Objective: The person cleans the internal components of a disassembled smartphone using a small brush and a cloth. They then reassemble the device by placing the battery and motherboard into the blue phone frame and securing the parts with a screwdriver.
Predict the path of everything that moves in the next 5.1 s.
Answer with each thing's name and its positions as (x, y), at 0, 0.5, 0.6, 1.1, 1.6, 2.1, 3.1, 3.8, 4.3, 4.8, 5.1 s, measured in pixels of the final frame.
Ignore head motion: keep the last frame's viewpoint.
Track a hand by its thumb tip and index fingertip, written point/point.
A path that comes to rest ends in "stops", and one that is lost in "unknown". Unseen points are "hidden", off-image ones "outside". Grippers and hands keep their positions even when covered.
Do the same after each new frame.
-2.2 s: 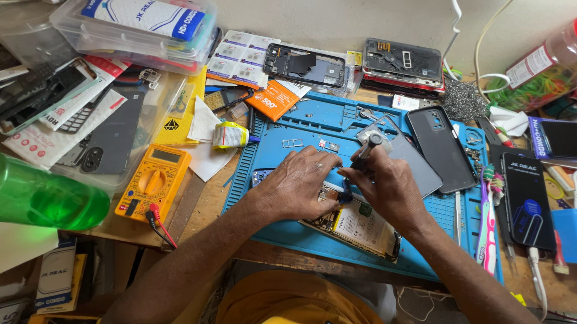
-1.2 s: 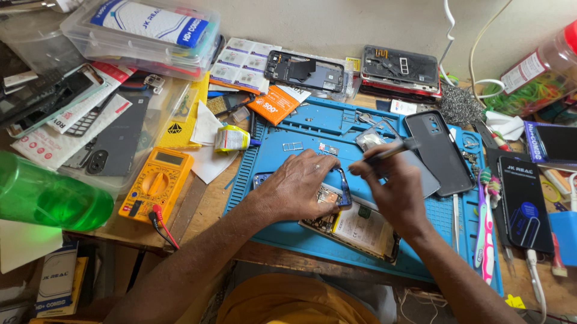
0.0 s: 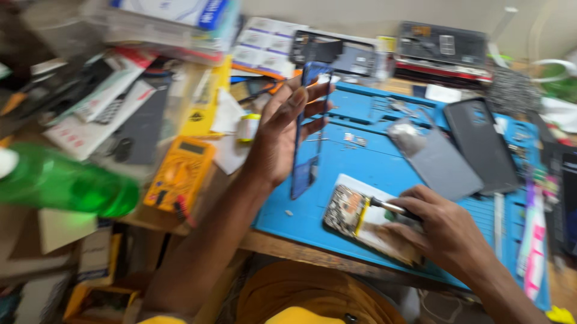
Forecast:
blue phone frame: (311, 129) (307, 114) (307, 114) (304, 116) (306, 117) (306, 118) (292, 109) (286, 112) (327, 129) (342, 132) (362, 129)
black precision screwdriver: (398, 211) (428, 191) (421, 191) (421, 201) (431, 176) hidden hidden (431, 179) (422, 171) (437, 168) (447, 159)
left hand: (301, 96)/(317, 78) (281, 80)/(302, 62) (282, 79)/(301, 63) (278, 83)/(298, 64) (279, 84)/(296, 64) (279, 85)/(296, 66) (262, 76)/(277, 57) (245, 76)/(276, 53) (283, 89)/(321, 74) (321, 95)/(325, 79) (339, 110)/(327, 95)
right hand: (382, 227)/(387, 204) (420, 194)/(417, 186) (413, 194)/(412, 187) (417, 207)/(416, 200) (432, 183)/(429, 168) (403, 234)/(393, 185) (363, 222)/(354, 167) (343, 210)/(333, 157) (402, 174)/(404, 158) (434, 181)/(429, 155) (437, 171)/(428, 155)

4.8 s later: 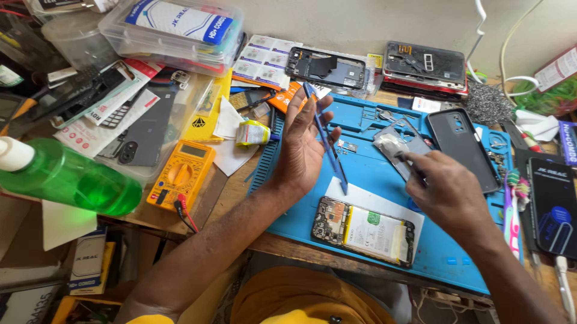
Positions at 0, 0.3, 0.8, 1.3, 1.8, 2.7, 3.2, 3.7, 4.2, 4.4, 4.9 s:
blue phone frame: (325, 137) (344, 134) (339, 145) (335, 149) stops
black precision screwdriver: (413, 167) (421, 159) (456, 180) (432, 183) (417, 182) (414, 180) (413, 182) (434, 180) (423, 178) (421, 178) (419, 175)
left hand: (304, 103)/(309, 89) (323, 116)/(311, 104) (326, 150)/(312, 123) (329, 167)/(311, 131) (329, 167)/(312, 136) (330, 168)/(314, 135) (342, 172)/(328, 137) (340, 171)/(328, 140) stops
right hand: (411, 180)/(406, 156) (413, 171)/(405, 156) (493, 153)/(446, 165) (404, 189)/(408, 180) (392, 189)/(396, 183) (390, 188)/(396, 180) (385, 188)/(391, 181) (407, 181)/(409, 180) (393, 183)/(399, 178) stops

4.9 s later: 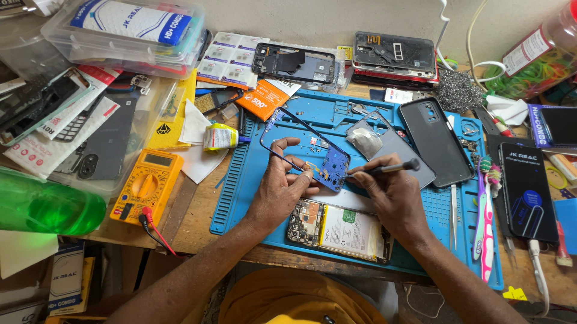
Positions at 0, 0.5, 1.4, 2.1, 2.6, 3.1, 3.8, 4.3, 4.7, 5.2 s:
blue phone frame: (305, 149) (308, 149) (308, 150) (313, 149) (311, 146) (278, 129) (191, 161) (198, 162) (200, 163) (218, 158)
black precision screwdriver: (386, 168) (399, 173) (390, 174) (412, 166) (422, 166) (396, 191) hidden hidden hidden hidden
left hand: (310, 172)/(297, 142) (311, 172)/(299, 143) (312, 175)/(301, 146) (312, 172)/(301, 144) (307, 171)/(296, 143) (277, 158)/(260, 126) (205, 189)/(179, 164) (211, 188)/(188, 162) (213, 190)/(191, 166) (227, 183)/(211, 164)
right hand: (362, 176)/(368, 172) (367, 177)/(376, 172) (364, 178)/(368, 171) (387, 166)/(391, 161) (410, 170)/(401, 160) (398, 202)/(399, 189) (334, 183)/(335, 183) (340, 182)/(336, 177) (308, 176)/(302, 172) (299, 158)/(289, 149)

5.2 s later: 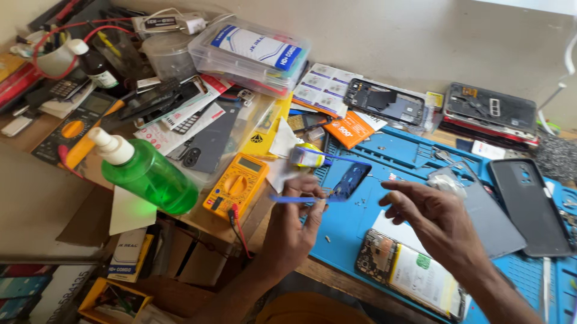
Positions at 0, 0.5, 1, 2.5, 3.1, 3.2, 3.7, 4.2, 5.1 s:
blue phone frame: (322, 178) (411, 226) (445, 269) (421, 313) outside outside outside (430, 312) (449, 285)
left hand: (323, 202)/(315, 182) (364, 229)/(387, 221) (382, 235)/(392, 210) (358, 294)/(363, 282) (356, 297)/(385, 274) (355, 298)/(387, 275) (363, 295)/(391, 272) (376, 310)/(393, 282) (363, 298)/(380, 257)
right hand: (394, 196)/(382, 185) (443, 221)/(421, 199) (477, 273)/(449, 244) (400, 280)/(407, 286) (400, 279)/(410, 283) (401, 281)/(411, 286) (398, 277)/(410, 285) (447, 300)/(438, 281) (514, 309)/(493, 302)

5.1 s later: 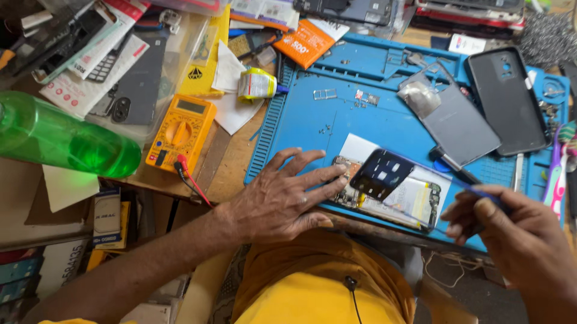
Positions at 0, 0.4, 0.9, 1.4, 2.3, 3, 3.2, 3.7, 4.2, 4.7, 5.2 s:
blue phone frame: (419, 193) (418, 182) (385, 187) (382, 192) (383, 187) (396, 159) (392, 159) (395, 180) (391, 191) (391, 194) (390, 196)
opened phone body with battery and motherboard: (385, 193) (385, 193) (385, 193) (379, 194) (382, 188) (393, 159) (389, 158) (389, 178) (386, 189) (387, 191) (386, 194)
left hand: (327, 226)/(342, 182) (323, 223)/(344, 193) (320, 209)/(337, 158) (329, 207)/(346, 151) (327, 199)/(331, 150) (344, 132)/(352, 132) (347, 124)/(354, 127) (378, 130)/(378, 136) (388, 142)/(390, 143) (387, 142)/(389, 145) (388, 141)/(391, 150)
right hand: (482, 206)/(462, 202) (482, 183)/(457, 183) (416, 190)/(409, 169) (418, 242)/(438, 157) (410, 240)/(406, 172) (427, 190)/(414, 167) (438, 171)/(409, 171) (450, 145)/(420, 145) (406, 147)/(396, 150) (407, 151)/(395, 151) (412, 154)/(399, 155)

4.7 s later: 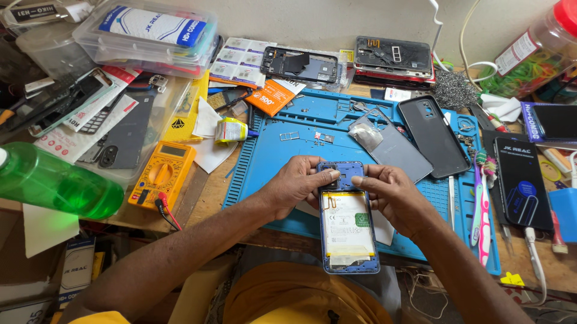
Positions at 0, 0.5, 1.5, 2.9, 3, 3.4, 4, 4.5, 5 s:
blue phone frame: (348, 217) (347, 219) (348, 222) (351, 187) (348, 185) (350, 174) (346, 175) stops
opened phone body with battery and motherboard: (348, 219) (347, 221) (348, 224) (351, 190) (348, 187) (350, 176) (347, 178) stops
left hand: (337, 172)/(340, 176) (336, 171)/(342, 180) (337, 181)/(345, 182) (335, 197)/(347, 199) (331, 195)/(345, 196) (337, 208)/(344, 206) (336, 209)/(343, 204) (333, 212)/(340, 212) (333, 212)/(340, 213)
right hand: (355, 179)/(347, 181) (359, 181)/(351, 184) (354, 191)/(345, 186) (373, 188)/(365, 189) (366, 200)/(357, 194) (361, 216)/(354, 202) (352, 208)/(362, 168) (333, 222)/(335, 176) (331, 225)/(337, 174)

